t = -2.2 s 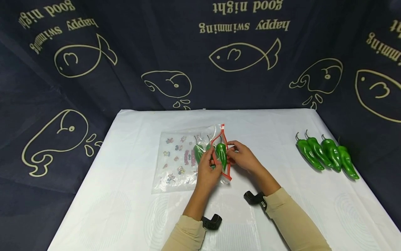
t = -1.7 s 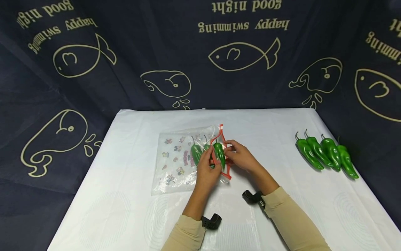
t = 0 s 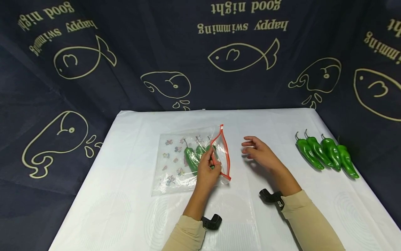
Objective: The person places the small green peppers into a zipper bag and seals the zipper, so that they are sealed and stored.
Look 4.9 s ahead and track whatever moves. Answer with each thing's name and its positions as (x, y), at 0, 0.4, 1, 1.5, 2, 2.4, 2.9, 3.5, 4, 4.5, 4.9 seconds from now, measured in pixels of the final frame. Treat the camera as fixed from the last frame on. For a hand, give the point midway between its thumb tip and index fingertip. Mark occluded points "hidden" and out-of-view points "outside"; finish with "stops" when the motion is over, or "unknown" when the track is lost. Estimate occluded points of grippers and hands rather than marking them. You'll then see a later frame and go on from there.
small green pepper: (308, 153) (308, 153) (308, 153) (304, 149) (303, 149) (303, 148) (300, 148) (293, 149) (283, 149) (268, 148) (255, 146)
right hand: (245, 144) (272, 142) (301, 140) (307, 142) (305, 144) (303, 145) (302, 144) (294, 140) (285, 139) (273, 138) (258, 138)

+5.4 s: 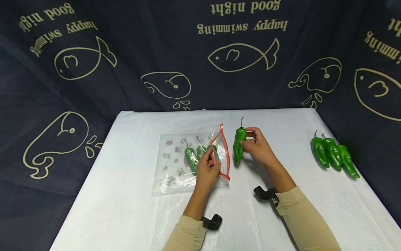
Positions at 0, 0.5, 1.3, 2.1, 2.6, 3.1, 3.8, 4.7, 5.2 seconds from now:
small green pepper: (191, 159) (191, 159) (191, 159) (187, 160) (183, 161) stops
small green pepper: (200, 153) (200, 153) (200, 153) (196, 156) (192, 158) stops
small green pepper: (212, 151) (212, 151) (212, 151) (206, 151) (202, 153) stops
small green pepper: (239, 145) (226, 152) (224, 157) (218, 152) (210, 149) stops
right hand: (244, 137) (230, 143) (225, 148) (223, 150) (222, 152) (235, 145) (292, 131) (320, 137) (321, 141)

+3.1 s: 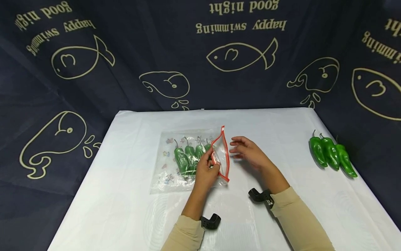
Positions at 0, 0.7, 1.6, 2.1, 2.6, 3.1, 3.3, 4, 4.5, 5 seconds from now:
small green pepper: (318, 151) (318, 151) (317, 151) (317, 151) (316, 151) (314, 151) (313, 150) (303, 149) (289, 148) (277, 148)
right hand: (234, 144) (290, 131) (318, 137) (319, 140) (316, 142) (315, 143) (314, 144) (306, 139) (293, 138) (281, 138)

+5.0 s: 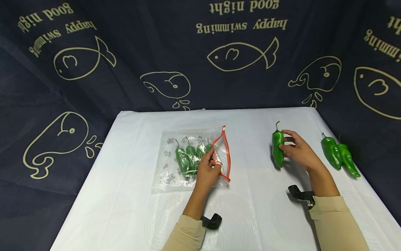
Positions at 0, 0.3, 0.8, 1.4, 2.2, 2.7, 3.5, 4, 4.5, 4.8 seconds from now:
small green pepper: (183, 160) (183, 160) (183, 160) (183, 160) (183, 160) (183, 160) (174, 162) stops
small green pepper: (192, 157) (192, 157) (192, 157) (192, 157) (192, 157) (192, 157) (184, 160) stops
small green pepper: (201, 152) (201, 152) (201, 152) (201, 152) (201, 152) (201, 152) (194, 156) stops
small green pepper: (209, 149) (209, 149) (209, 149) (209, 149) (209, 149) (209, 149) (202, 151) stops
small green pepper: (278, 148) (267, 148) (247, 147) (227, 151) (222, 157) (221, 157) (211, 149) stops
right hand: (283, 138) (272, 140) (252, 139) (232, 143) (223, 150) (223, 151) (221, 151) (222, 152) (242, 142) (266, 138)

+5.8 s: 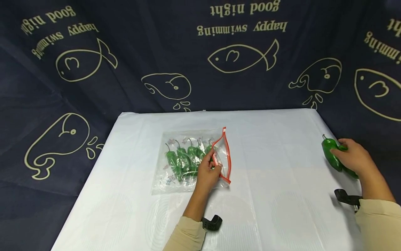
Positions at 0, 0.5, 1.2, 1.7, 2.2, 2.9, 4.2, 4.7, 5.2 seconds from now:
small green pepper: (331, 153) (332, 153) (330, 154) (328, 154) (325, 155) (321, 154) (283, 149) (264, 149) (245, 147)
right hand: (340, 144) (344, 147) (341, 148) (337, 148) (331, 149) (327, 148) (286, 141) (267, 141) (249, 140)

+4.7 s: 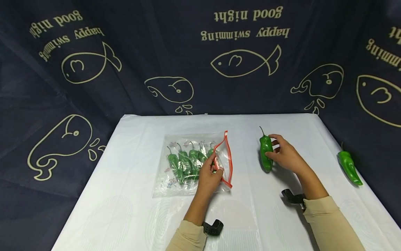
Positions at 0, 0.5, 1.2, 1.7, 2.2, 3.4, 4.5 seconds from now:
small green pepper: (175, 166) (175, 166) (175, 166) (175, 166) (175, 166) (172, 168) (168, 170)
small green pepper: (185, 163) (185, 163) (185, 163) (185, 163) (185, 163) (181, 164) (178, 166)
small green pepper: (195, 160) (195, 160) (195, 160) (195, 160) (195, 160) (191, 162) (187, 164)
small green pepper: (266, 153) (247, 150) (231, 156) (227, 161) (225, 163) (219, 157) (215, 155)
right hand: (269, 145) (251, 143) (234, 148) (230, 154) (227, 157) (227, 156) (242, 149)

